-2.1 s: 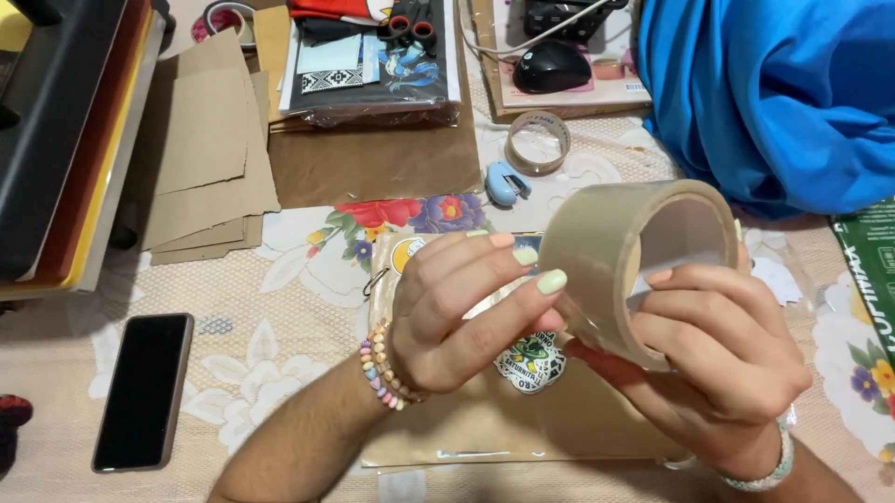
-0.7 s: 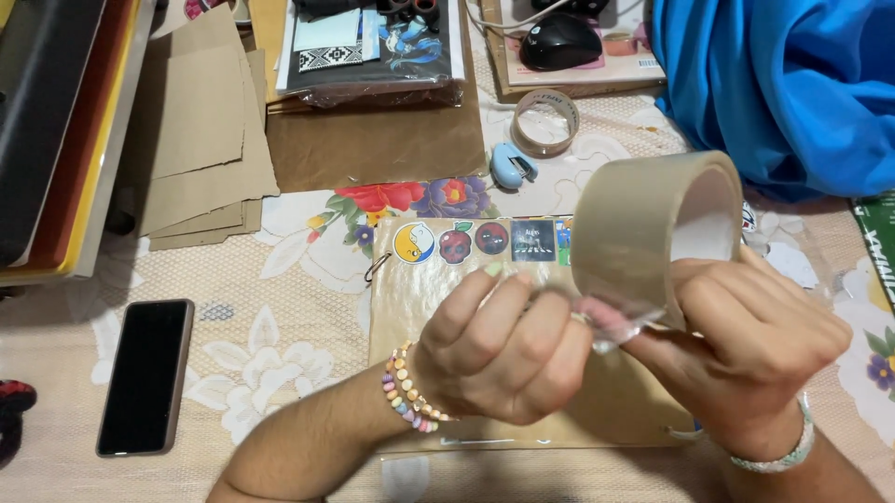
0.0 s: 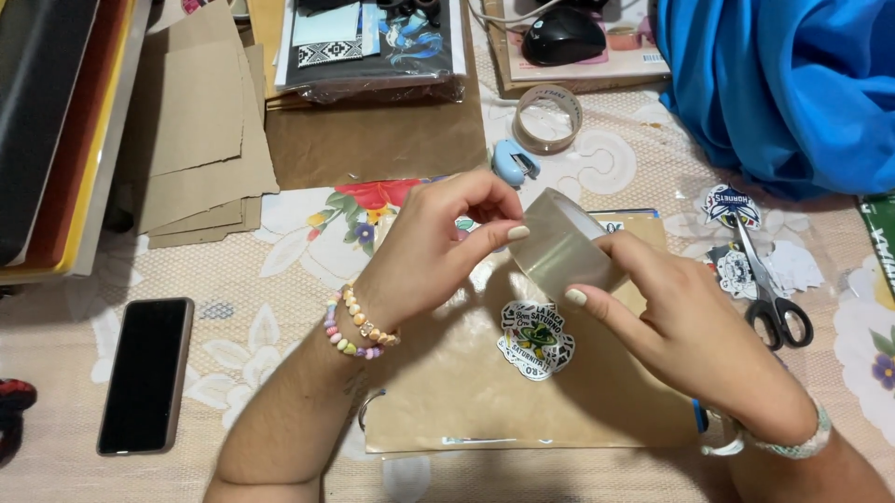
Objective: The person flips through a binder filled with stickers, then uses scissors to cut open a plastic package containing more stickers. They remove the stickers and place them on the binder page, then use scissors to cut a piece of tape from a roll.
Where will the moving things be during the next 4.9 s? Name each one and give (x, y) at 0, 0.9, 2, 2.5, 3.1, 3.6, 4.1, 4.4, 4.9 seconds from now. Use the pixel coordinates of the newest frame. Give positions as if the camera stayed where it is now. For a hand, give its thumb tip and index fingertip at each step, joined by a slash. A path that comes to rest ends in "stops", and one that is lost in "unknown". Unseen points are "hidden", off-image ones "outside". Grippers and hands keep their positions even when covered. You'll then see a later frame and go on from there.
large clear packing tape roll: (562, 249) (530, 298) (436, 328) (458, 326) (448, 322) (464, 338) (483, 333) (482, 346) (474, 335)
black-handled scissors: (765, 286) (765, 286) (765, 286) (765, 286) (765, 286) (765, 286) (761, 280) (761, 270) (727, 347)
stack of black, white and green stickers: (536, 338) (536, 338) (526, 335) (532, 338) (568, 312) (610, 161) stops
left hand: (522, 225)/(517, 222) (523, 267)/(496, 267) (417, 290)/(428, 301) (438, 291)/(438, 303) (425, 291)/(433, 300) (449, 308)/(441, 315) (466, 303)/(457, 316) (486, 315)/(470, 322) (499, 276)/(490, 285)
right hand: (574, 296)/(587, 268) (510, 308)/(556, 310) (536, 362)/(532, 302) (542, 366)/(538, 309) (576, 329)/(580, 294) (645, 170)/(678, 111) (781, 341)/(782, 294) (780, 306)/(780, 274) (715, 377)/(715, 305)

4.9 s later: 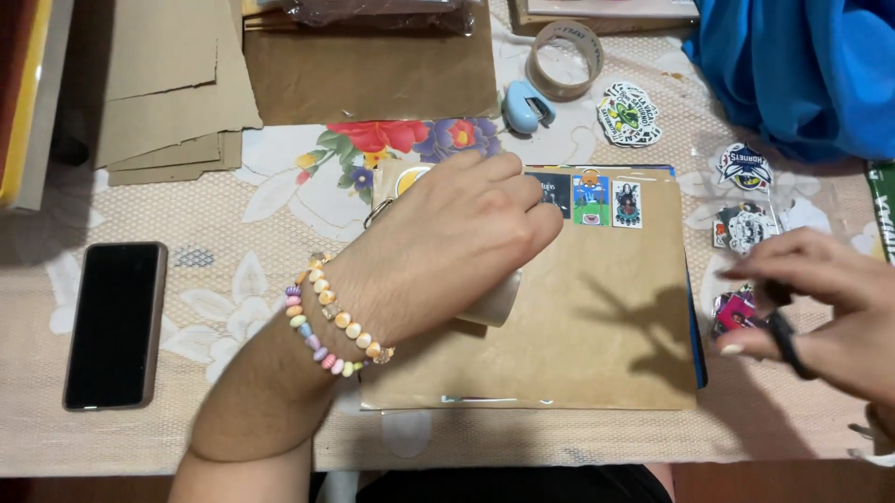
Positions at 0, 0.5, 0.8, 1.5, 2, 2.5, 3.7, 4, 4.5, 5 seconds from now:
large clear packing tape roll: (492, 296) (486, 287) (487, 286) (488, 288) (487, 288) (495, 284) (495, 286) (496, 285) (496, 276) (490, 276)
black-handled scissors: (776, 314) (611, 274) (596, 271) (603, 272) (603, 274) (609, 276) (618, 268) (617, 272) (631, 284) (587, 268)
left hand: (522, 232)/(513, 243) (529, 220)/(518, 227) (527, 218)/(518, 226) (533, 223)/(520, 227) (529, 221)/(518, 226) (530, 221)/(520, 229) (492, 239)/(576, 187) (486, 233)/(580, 145) (485, 212)/(584, 126) (472, 214)/(582, 124)
right hand: (727, 344)/(734, 272) (615, 328)/(616, 275) (601, 325)/(602, 272) (601, 329)/(603, 275) (604, 333)/(605, 276) (609, 329)/(620, 281) (624, 288)/(621, 263) (630, 267)/(628, 239) (634, 330)/(647, 288) (583, 310)/(604, 271)

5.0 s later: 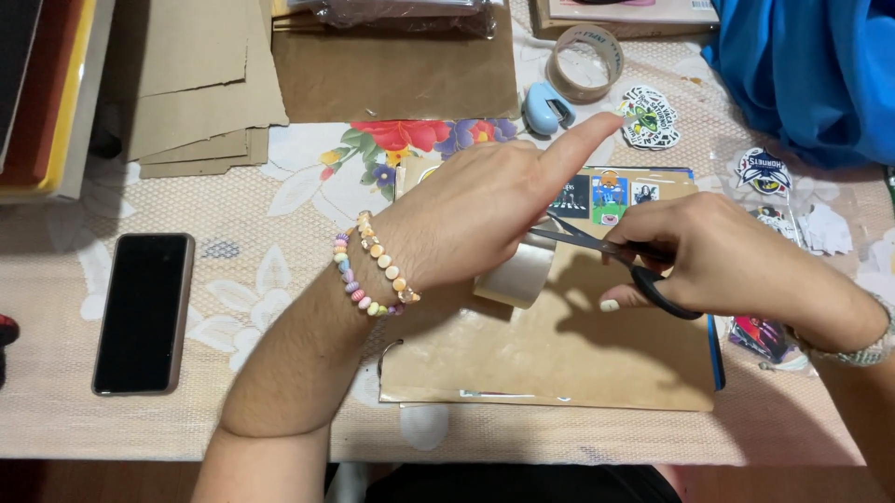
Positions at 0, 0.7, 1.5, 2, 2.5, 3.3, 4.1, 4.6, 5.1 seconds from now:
large clear packing tape roll: (516, 268) (517, 270) (518, 272) (521, 252) (522, 240) stops
black-handled scissors: (622, 254) (623, 258) (621, 253) (642, 269) (573, 251) (666, 247) (645, 203) stops
left hand: (499, 208)/(611, 120) (495, 208)/(613, 123) (513, 218)/(650, 130) (520, 183)/(611, 61) (528, 171)/(602, 44) (544, 160)/(599, 39) (550, 153)/(572, 24) (553, 156)/(566, 18) (563, 161)/(558, 15)
right hand: (604, 305)/(625, 267) (607, 312)/(611, 268) (621, 289)/(632, 259) (578, 318)/(621, 281) (517, 270)/(563, 270) (666, 316)/(656, 249) (661, 263)/(623, 193) (662, 263)/(631, 198) (656, 253)/(627, 194)

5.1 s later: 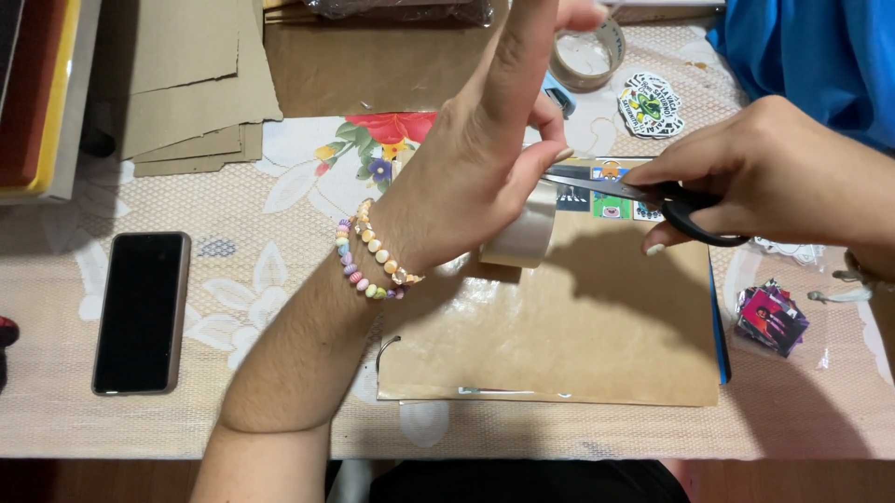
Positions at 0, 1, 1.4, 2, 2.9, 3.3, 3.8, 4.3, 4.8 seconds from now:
black-handled scissors: (646, 194) (693, 205) (635, 203) (630, 198) (612, 208) (614, 205) (664, 218) (637, 268) (637, 268)
left hand: (561, 148)/outside (533, 151)/(590, 6) (532, 152)/(587, 2) (533, 152)/(582, 6) (535, 136)/outside (535, 167)/outside (528, 170)/outside (531, 169)/outside (525, 169)/(496, 0)
right hand: (659, 242)/(629, 181) (698, 258)/(700, 196) (637, 258)/(631, 207) (632, 257)/(616, 192) (632, 244)/(624, 204) (638, 227)/(631, 198) (672, 273)/(676, 213) (574, 196)/(589, 192) (567, 185)/(579, 185)

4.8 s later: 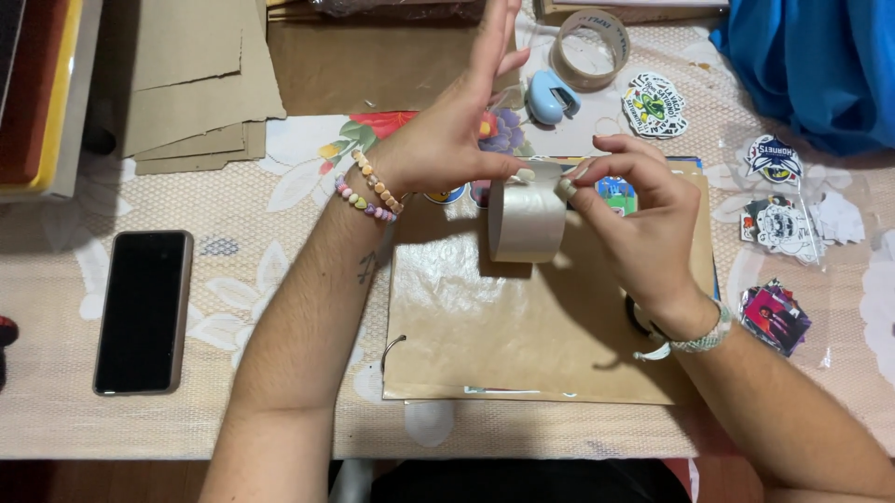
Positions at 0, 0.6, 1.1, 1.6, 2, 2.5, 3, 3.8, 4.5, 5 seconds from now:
large clear packing tape roll: (527, 214) (532, 219) (526, 223) (759, 99) (760, 42) (760, 42) (760, 42) (742, 95) (547, 251) (547, 251)
strip of clear tape: hidden hidden hidden hidden outside (597, 31) outside hidden hidden outside
left hand: (529, 167)/outside (539, 173)/outside (532, 116)/outside (528, 128)/outside (495, 103)/outside (405, 67)/outside (429, 180)/outside unknown
right hand: (572, 182)/(583, 182) (563, 189)/(575, 180) (531, 263)/(523, 239) (732, 129)/(759, 128) outside (611, 25)/outside (604, 108)/(586, 82) (692, 155)/(712, 170) (634, 254)/(638, 199) (685, 223)/(695, 217)

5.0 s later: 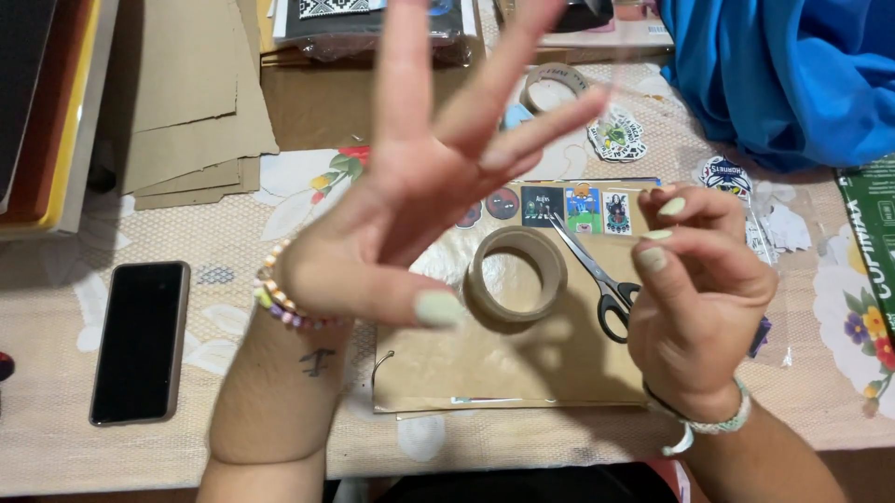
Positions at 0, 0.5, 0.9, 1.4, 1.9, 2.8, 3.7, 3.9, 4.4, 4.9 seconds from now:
strip of clear tape: hidden hidden hidden hidden hidden hidden (605, 20) (597, 41) (504, 217) (484, 241)
strip of clear tape: (615, 73) (628, 109) (636, 134) (645, 159) (574, 194) (523, 220) hidden hidden hidden hidden
left hand: (439, 300)/outside (309, 230)/outside (314, 245)/outside (435, 296)/outside (460, 266)/outside (445, 233)/(392, 1) (456, 261)/outside (467, 251)/outside (409, 184)/(314, 0) (333, 150)/outside
right hand: (631, 245)/(638, 240) (563, 240)/(574, 225) (553, 244)/(565, 224) (671, 228)/(631, 149) (577, 210)/(571, 200) (524, 229)/(524, 222) (699, 121)/(628, 74) (638, 120)/(608, 51) (512, 219)/(507, 212) (488, 236)/(486, 231)

